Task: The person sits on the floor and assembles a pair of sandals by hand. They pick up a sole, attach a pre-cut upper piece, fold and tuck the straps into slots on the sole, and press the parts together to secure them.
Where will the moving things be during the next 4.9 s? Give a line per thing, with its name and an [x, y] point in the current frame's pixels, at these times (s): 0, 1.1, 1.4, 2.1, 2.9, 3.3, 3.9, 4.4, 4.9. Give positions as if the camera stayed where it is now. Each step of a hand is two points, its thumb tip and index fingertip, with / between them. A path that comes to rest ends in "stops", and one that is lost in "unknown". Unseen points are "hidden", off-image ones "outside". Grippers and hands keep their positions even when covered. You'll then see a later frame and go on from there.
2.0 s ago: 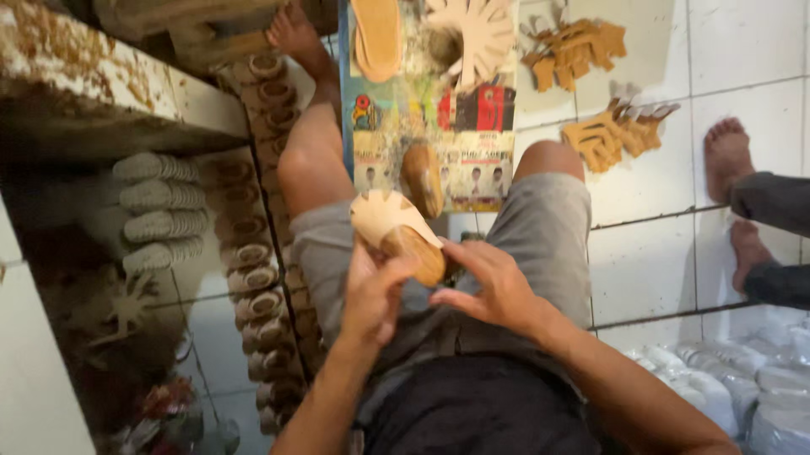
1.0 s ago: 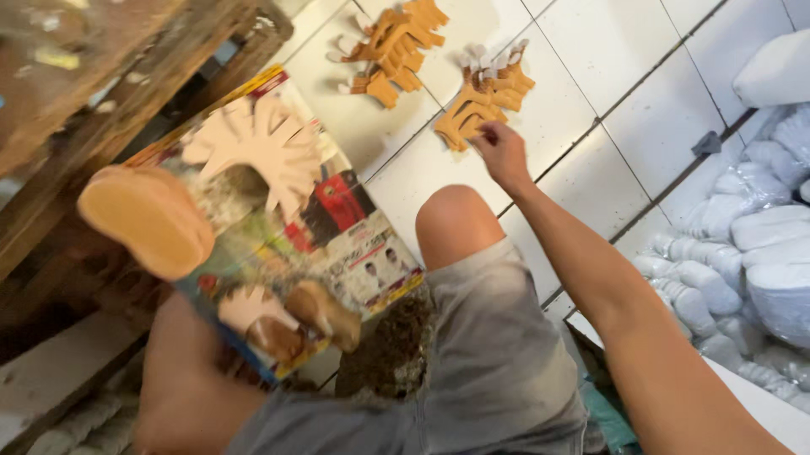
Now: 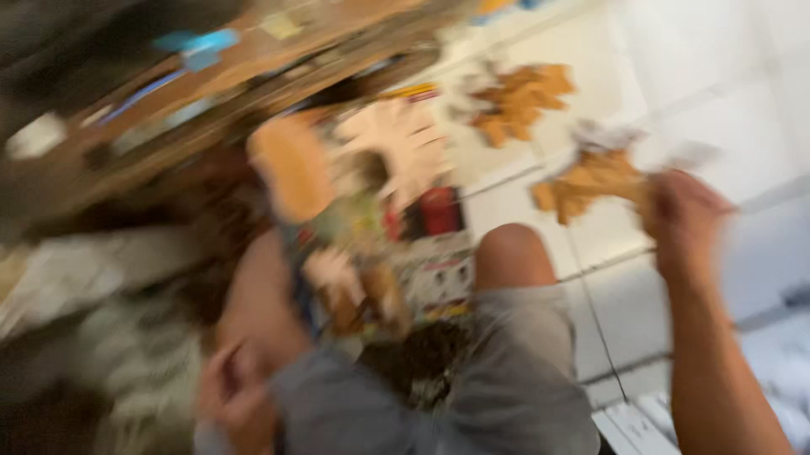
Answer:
beige sandal on wooden last: [337, 288] [337, 288] [337, 288] [337, 288] [289, 312] [280, 380] [347, 373] [375, 374] [336, 387]
beige and tan heel strap piece: [661, 187] outside outside outside [474, 317] [397, 330] [403, 344] [492, 361] [531, 304]
left hand: [245, 327]/[239, 307] outside outside outside [233, 347]/[268, 278] [217, 441]/[254, 338] [291, 443]/[304, 367] [305, 430]/[322, 342] [275, 424]/[297, 359]
right hand: [652, 172]/[642, 177] outside outside/[401, 449] outside [495, 340]/[487, 335] [425, 355]/[418, 338] [407, 383]/[385, 349] [431, 415]/[468, 386] [531, 342]/[521, 328]

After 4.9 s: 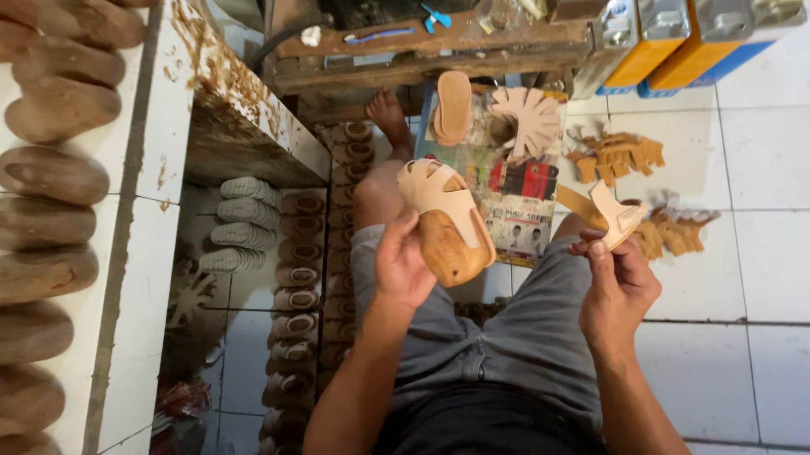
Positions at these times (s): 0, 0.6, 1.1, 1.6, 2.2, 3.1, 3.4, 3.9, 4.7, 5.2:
beige sandal on wooden last: [447, 222] [461, 260] [456, 235] [477, 253] [478, 262] [472, 279] [464, 293] [461, 294] [467, 289] [459, 301]
beige and tan heel strap piece: [607, 214] [532, 236] [535, 273] [506, 272] [511, 288] [508, 300] [498, 320] [491, 314] [500, 302] [488, 323]
left hand: [407, 216]/[432, 192] [442, 259]/[452, 223] [437, 242]/[440, 223] [482, 280]/[471, 238] [491, 293]/[480, 246] [477, 299]/[471, 259] [474, 326]/[466, 275] [466, 311]/[458, 275] [467, 307]/[460, 269] [465, 330]/[459, 283]
right hand: [598, 245]/[593, 236] [560, 269]/[531, 263] [555, 296]/[561, 282] [509, 302]/[521, 256] [501, 309]/[525, 274] [504, 316]/[522, 283] [492, 342]/[514, 308] [485, 335]/[505, 296] [499, 326]/[514, 289] [490, 344]/[506, 305]

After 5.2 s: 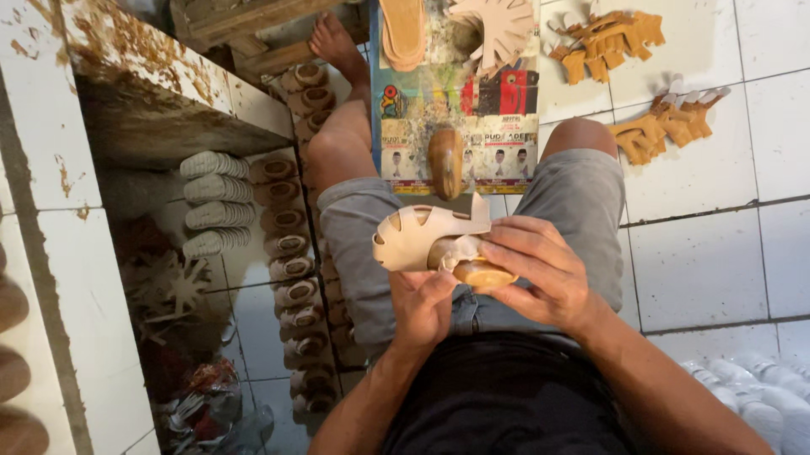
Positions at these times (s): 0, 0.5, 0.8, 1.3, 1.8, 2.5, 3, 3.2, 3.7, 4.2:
beige sandal on wooden last: [439, 245] [436, 232] [456, 158] [470, 121] [358, 224] [377, 225] [368, 225] [371, 228] [388, 238] [395, 245]
beige and tan heel strap piece: [472, 264] [475, 247] [495, 184] [482, 180] [351, 218] [367, 221] [360, 217] [363, 219] [373, 244] [380, 252]
left hand: [449, 276]/[437, 225] [450, 262]/[427, 216] [477, 212]/[449, 191] [469, 196]/[443, 192] [369, 231]/[348, 221] [372, 226]/[357, 222] [372, 228]/[360, 220] [375, 230]/[360, 227] [384, 267]/[369, 240] [387, 279]/[371, 269]
right hand: [478, 286]/[488, 242] [482, 266]/[490, 226] [517, 193]/[506, 177] [512, 180]/[500, 176] [373, 227]/[353, 207] [366, 200]/[362, 195] [369, 218]/[371, 208] [374, 219]/[374, 207] [388, 259]/[375, 186] [389, 269]/[382, 222]

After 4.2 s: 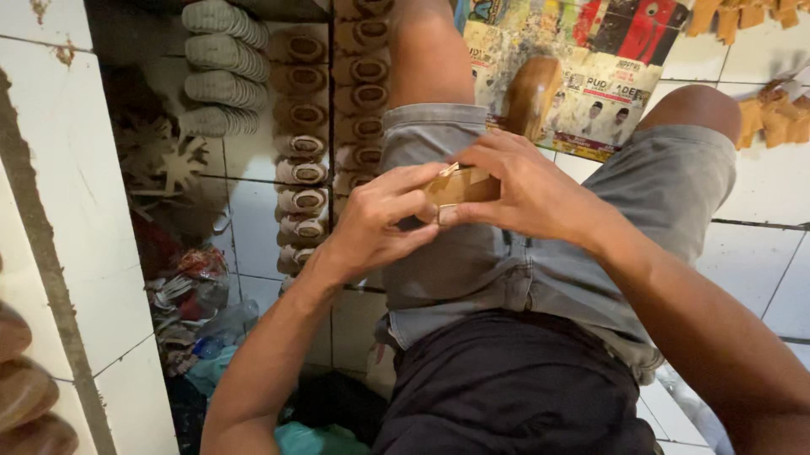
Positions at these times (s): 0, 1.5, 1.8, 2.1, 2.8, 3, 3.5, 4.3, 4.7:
beige sandal on wooden last: [461, 190] [516, 139] [528, 146] [534, 172] [509, 158] [474, 166] [469, 165] [528, 111] [598, 96]
beige and tan heel strap piece: [440, 193] [515, 148] [523, 158] [529, 186] [468, 184] [450, 181] [449, 183] [487, 159] [571, 156]
left hand: [439, 225]/[426, 211] [445, 182]/[508, 182] [458, 184]/[523, 186] [465, 191]/[531, 186] [462, 204]/[441, 189] [451, 194]/[434, 181] [440, 202]/[436, 185] [500, 175]/[459, 160] [548, 158]/[533, 69]
right hand: [449, 217]/[451, 157] [490, 69]/[472, 95] [509, 71]/[486, 91] [531, 104]/[525, 89] [550, 187]/[539, 96] [468, 160]/[455, 116] [458, 145]/[449, 134] [593, 134]/[596, 86] [609, 163]/[593, 82]

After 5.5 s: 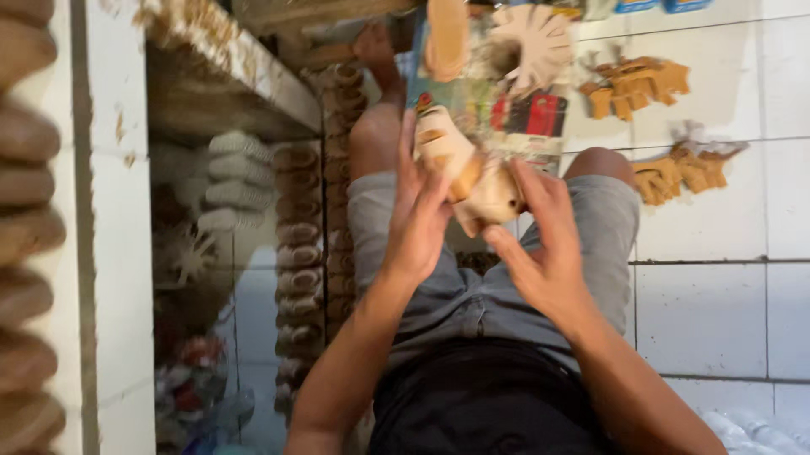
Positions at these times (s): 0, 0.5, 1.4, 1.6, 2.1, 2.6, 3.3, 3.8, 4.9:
beige sandal on wooden last: [462, 171] [440, 201] [449, 214] [450, 220] [453, 223] [491, 185] [499, 168] [513, 172] [496, 182]
beige and tan heel strap piece: [487, 198] [440, 206] [449, 217] [450, 224] [453, 222] [502, 227] [501, 220] [511, 217] [497, 220]
left hand: [438, 178]/[423, 131] [405, 172]/[451, 171] [417, 188]/[452, 184] [423, 195]/[450, 191] [427, 198]/[456, 197] [460, 219]/[428, 155] [484, 222]/[465, 146] [499, 247]/[475, 154] [486, 224]/[466, 162]
right hand: [497, 227]/[522, 165] [495, 242]/[489, 220] [462, 263]/[481, 204] [459, 267]/[471, 203] [461, 271]/[478, 202] [476, 254]/[506, 170] [495, 244]/[505, 165] [547, 212]/[503, 162] [517, 219]/[497, 172]

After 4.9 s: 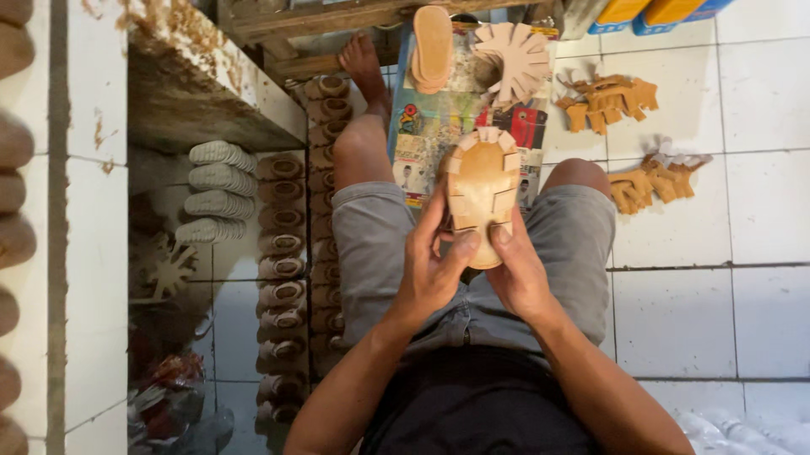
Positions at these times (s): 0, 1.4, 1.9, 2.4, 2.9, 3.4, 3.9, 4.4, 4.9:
beige sandal on wooden last: [482, 196] [428, 210] [479, 198] [443, 221] [466, 201] [474, 191] [450, 211] [426, 227] [426, 230]
beige and tan heel strap piece: [483, 233] [423, 246] [486, 233] [457, 255] [481, 230] [483, 223] [458, 247] [433, 266] [423, 268]
left hand: [473, 236]/[453, 175] [392, 191]/[439, 171] [432, 208]/[444, 163] [414, 216]/[423, 169] [421, 220]/[428, 177] [426, 217]/[437, 193] [404, 218]/[432, 183] [370, 203]/[446, 194] [381, 204]/[435, 195]
right hand: [503, 232]/[483, 185] [477, 266]/[489, 221] [511, 267]/[498, 197] [448, 292]/[501, 210] [485, 280]/[513, 190] [495, 267]/[509, 182] [444, 288]/[516, 207] [466, 278]/[485, 243] [456, 271]/[459, 246]

